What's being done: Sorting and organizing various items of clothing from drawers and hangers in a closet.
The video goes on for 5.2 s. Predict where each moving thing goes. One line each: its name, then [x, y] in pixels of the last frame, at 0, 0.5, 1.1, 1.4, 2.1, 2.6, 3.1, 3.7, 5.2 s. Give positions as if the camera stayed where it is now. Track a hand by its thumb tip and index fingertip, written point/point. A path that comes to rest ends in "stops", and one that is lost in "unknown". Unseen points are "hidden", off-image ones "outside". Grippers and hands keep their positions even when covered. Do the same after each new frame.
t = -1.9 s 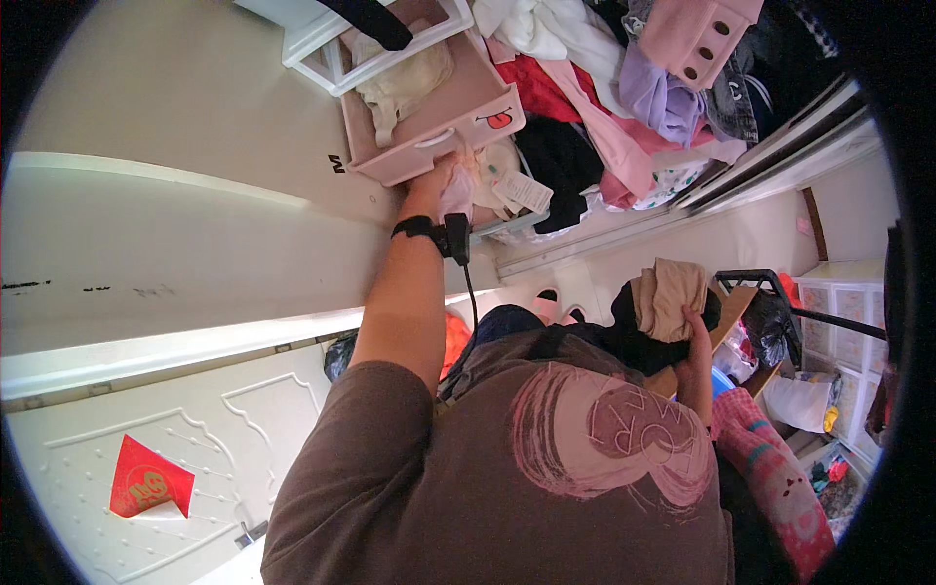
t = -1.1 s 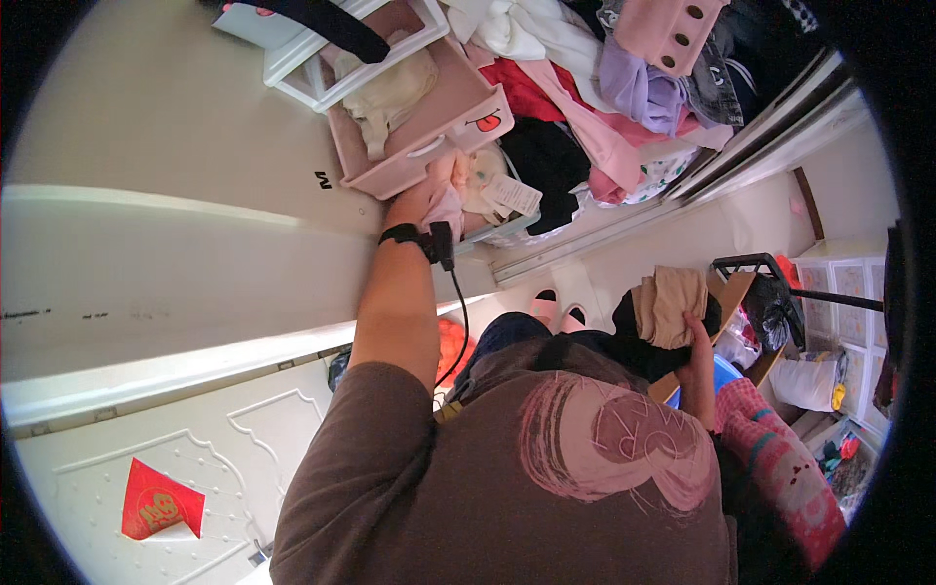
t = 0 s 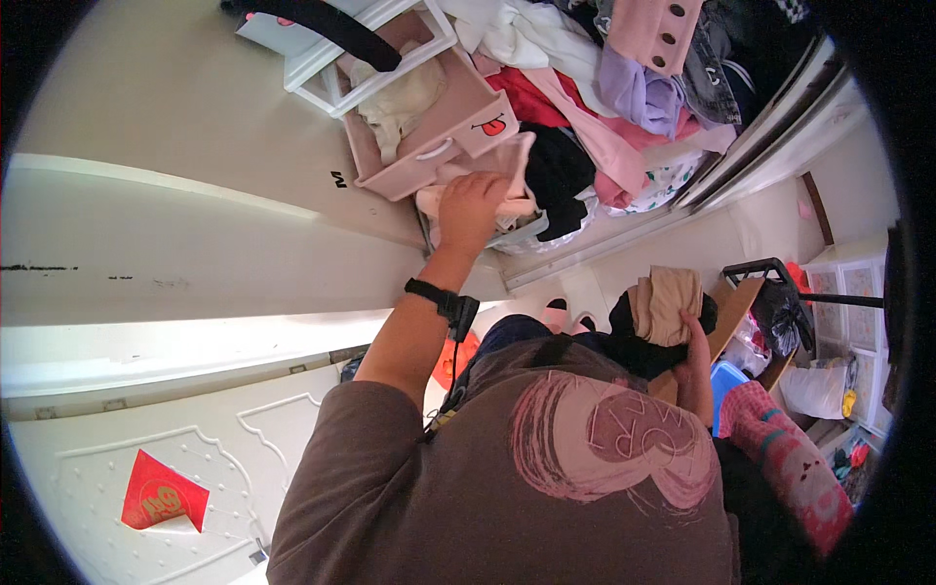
peach underwear with tags: [490, 183] [418, 64] [380, 72] [438, 96] [410, 94] [407, 109] [407, 109] [407, 109] [411, 92]
light pink underwear: [452, 218] [452, 218] [452, 218] [452, 218] [452, 218] [461, 239] [450, 225] [457, 226] hidden
left hand: [500, 203]/[500, 184] [287, 70]/[228, 51] [345, 37]/[316, 14] [436, 108]/[403, 67] [449, 111]/[449, 120] [493, 221]/[476, 214] [445, 224]/[442, 201] [461, 226]/[447, 203] [420, 117]/[415, 123]

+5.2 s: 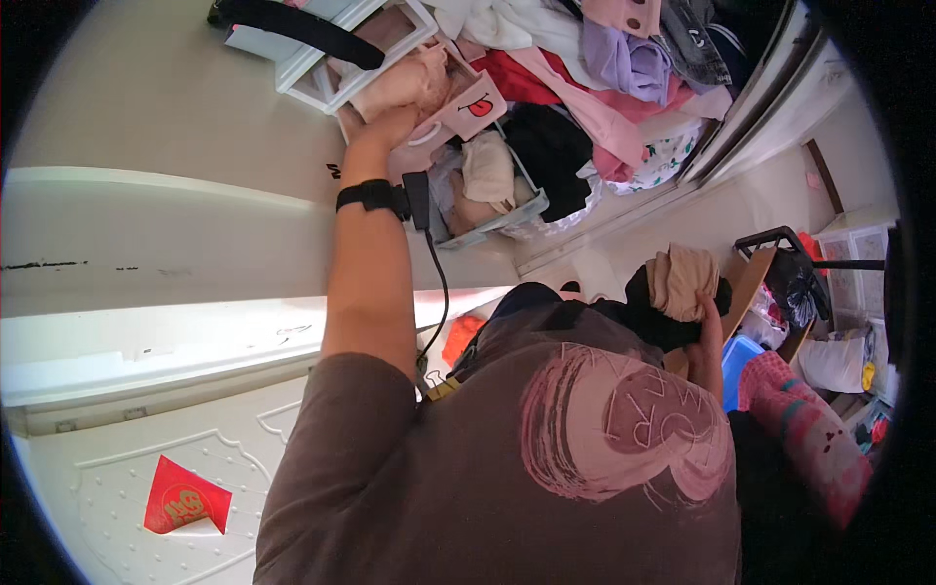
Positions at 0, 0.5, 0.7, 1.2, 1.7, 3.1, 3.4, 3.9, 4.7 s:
peach underwear with tags: [404, 83] [407, 76] [411, 73] [406, 69] [395, 49] [364, 102] [364, 102] [364, 102] hidden
stack of folded beige and black clothes: [677, 292] [677, 292] [675, 292] [702, 280] [689, 273] [416, 114] [393, 126] [404, 118] [395, 89]
left hand: [415, 106]/[411, 113] [424, 97]/[425, 83] [427, 103]/[427, 88] [430, 90]/[408, 77] [433, 87]/[421, 73] [488, 168]/[460, 128] [479, 164]/[464, 148] [450, 156]/[422, 134] [450, 161]/[424, 139]
right hand: [700, 291]/[687, 285] [699, 291]/[684, 286] [697, 292]/[682, 287] [726, 280]/[715, 275] [714, 270]/[701, 264] [451, 84]/[439, 37] [432, 134]/[374, 124] [457, 123]/[386, 123] [474, 81]/[437, 72]

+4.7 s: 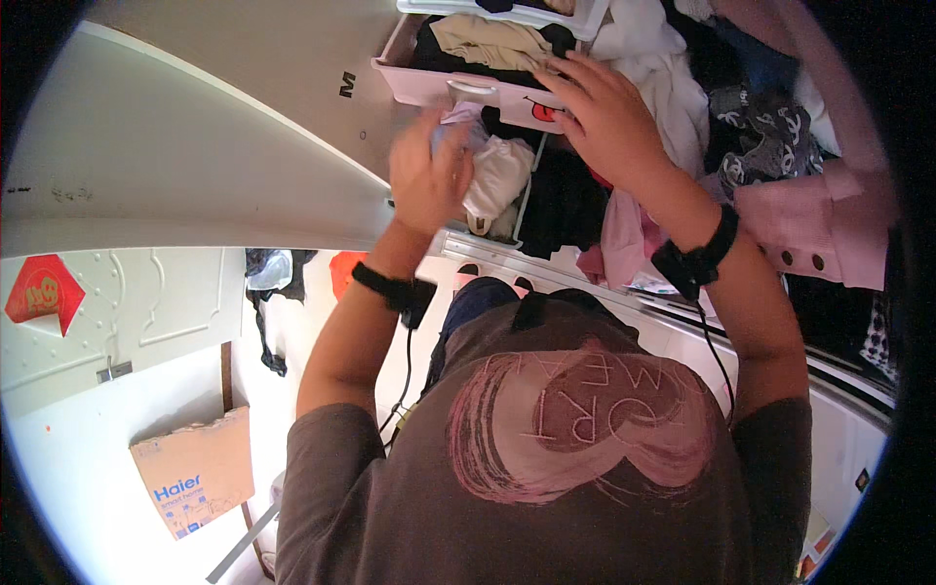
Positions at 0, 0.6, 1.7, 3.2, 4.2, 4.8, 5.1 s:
pink plastic drawer: [474, 85] [474, 85] [474, 85] [474, 85] [479, 81] [500, 44] [499, 50]
blue-grey plastic drawer: [490, 216] [490, 216] [490, 216] [475, 160] hidden [514, 102] [514, 102]
cream bra: [497, 178] [515, 173] [461, 129] hidden hidden hidden hidden
folded black garment: [562, 205] [562, 205] [562, 205] [580, 192] [576, 194] [577, 194] [560, 192]
left hand: [469, 151]/[465, 116] [508, 190]/[491, 161] [456, 229]/[464, 246] [475, 163]/[479, 161] [503, 129]/[488, 85] [518, 90]/[513, 35] [511, 99]/[503, 58]
right hand: [565, 112]/[543, 73] [637, 222]/[631, 205] [641, 261]/[637, 252] [590, 240]/[584, 198] [599, 268]/[572, 201] [575, 255]/[568, 209] [563, 227]/[575, 179]

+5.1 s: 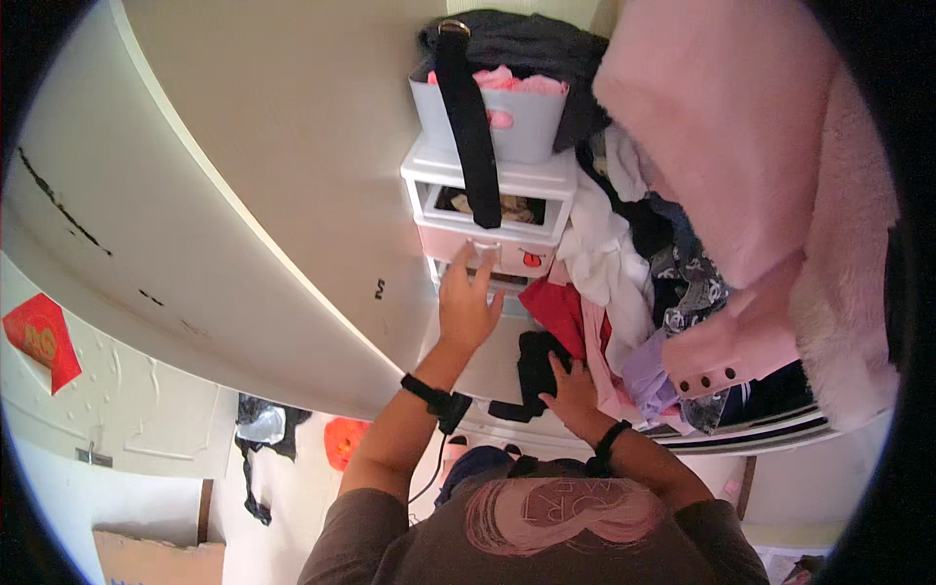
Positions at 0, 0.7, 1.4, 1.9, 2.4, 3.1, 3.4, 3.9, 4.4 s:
folded black garment: [540, 366] [530, 345] [522, 355] stops
dark grey buttoned vest: [534, 56] [523, 38] outside [794, 60] [861, 215] hidden [854, 261] [806, 301] [686, 392]
left hand: [499, 295]/[493, 262] [523, 384]/[516, 354] [515, 260]/[502, 209] [681, 141]/[638, 55] [775, 99]/[777, 25] [826, 463]/[839, 383] unknown
right hand: [544, 394]/[551, 352] [544, 60]/[550, 43] unknown

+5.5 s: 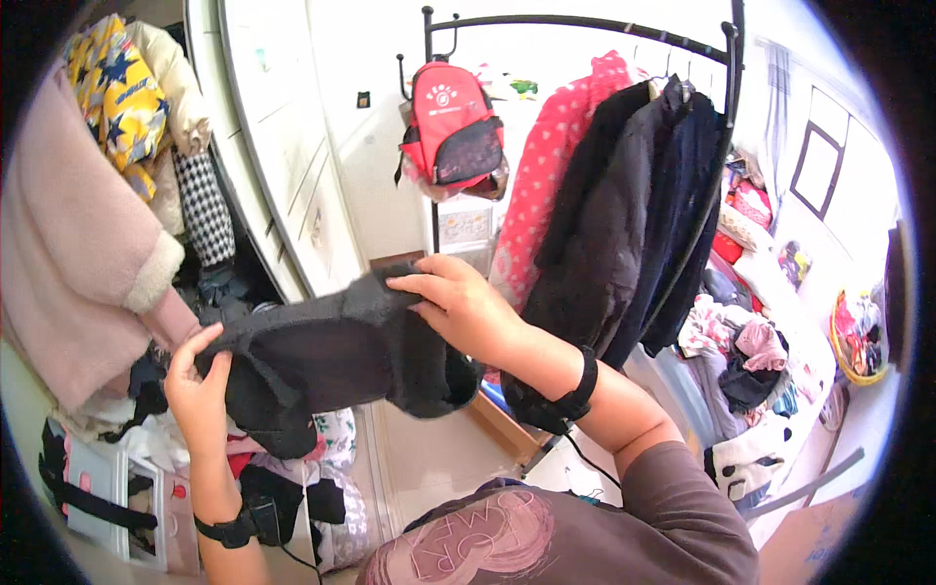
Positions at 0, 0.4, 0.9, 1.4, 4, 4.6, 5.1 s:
dark grey buttoned vest: [336, 363] [357, 357] [142, 472] [72, 469] [189, 459] [271, 340] [387, 405]
pink clothes hanger: hidden hidden hidden hidden hidden [408, 305] [383, 379]
left hand: [222, 354]/[216, 328] [201, 348]/[192, 334] [64, 382]/[52, 375] [31, 416]/[21, 410] [129, 371]/[127, 358] [237, 268]/[263, 209] [299, 366]/[301, 350]
right hand: [420, 307]/[399, 277] [410, 277]/[419, 254] [183, 23]/[206, 28] unknown

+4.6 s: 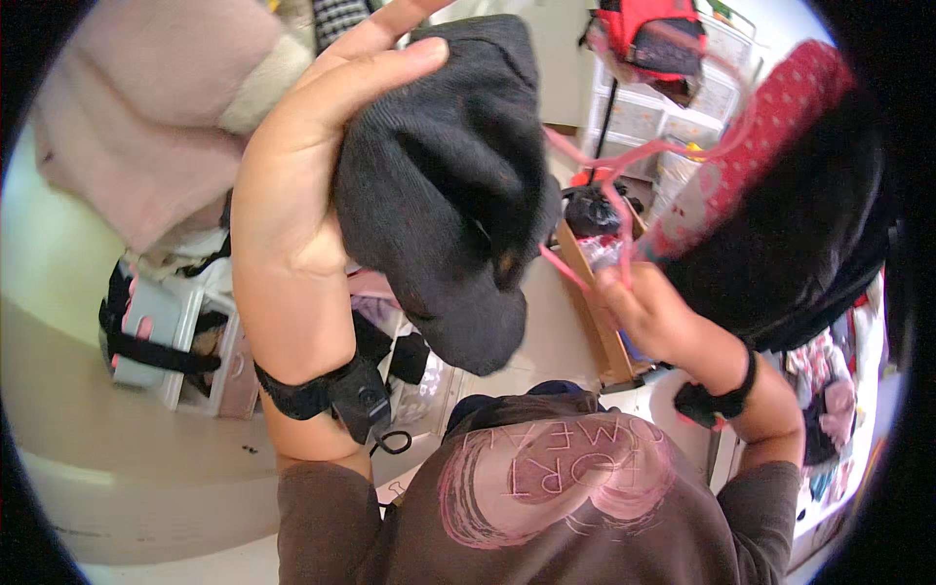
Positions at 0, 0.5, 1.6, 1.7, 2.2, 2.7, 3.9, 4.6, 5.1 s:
dark grey buttoned vest: [446, 190] [537, 297] [471, 313] [477, 315] [441, 321] [444, 321] [448, 292] [523, 271] [506, 258]
pink clothes hanger: [607, 190] [543, 266] [422, 273] [433, 283] [428, 297] [436, 299] [462, 203] [495, 174] [479, 129]
left hand: [416, 65]/outside [448, 223]/[455, 203] [353, 253]/[358, 235] [363, 255]/[368, 236] [366, 264]/[374, 251] [369, 266]/[377, 249] [348, 188]/[354, 170] [412, 203]/[410, 188] [385, 207]/[369, 189]
right hand: [593, 276]/[611, 316] [617, 358]/[628, 342] [617, 546]/[613, 512] [620, 581]/[618, 530] outside outside [580, 277]/[613, 262] [625, 224]/[621, 178] [634, 162]/[636, 140]

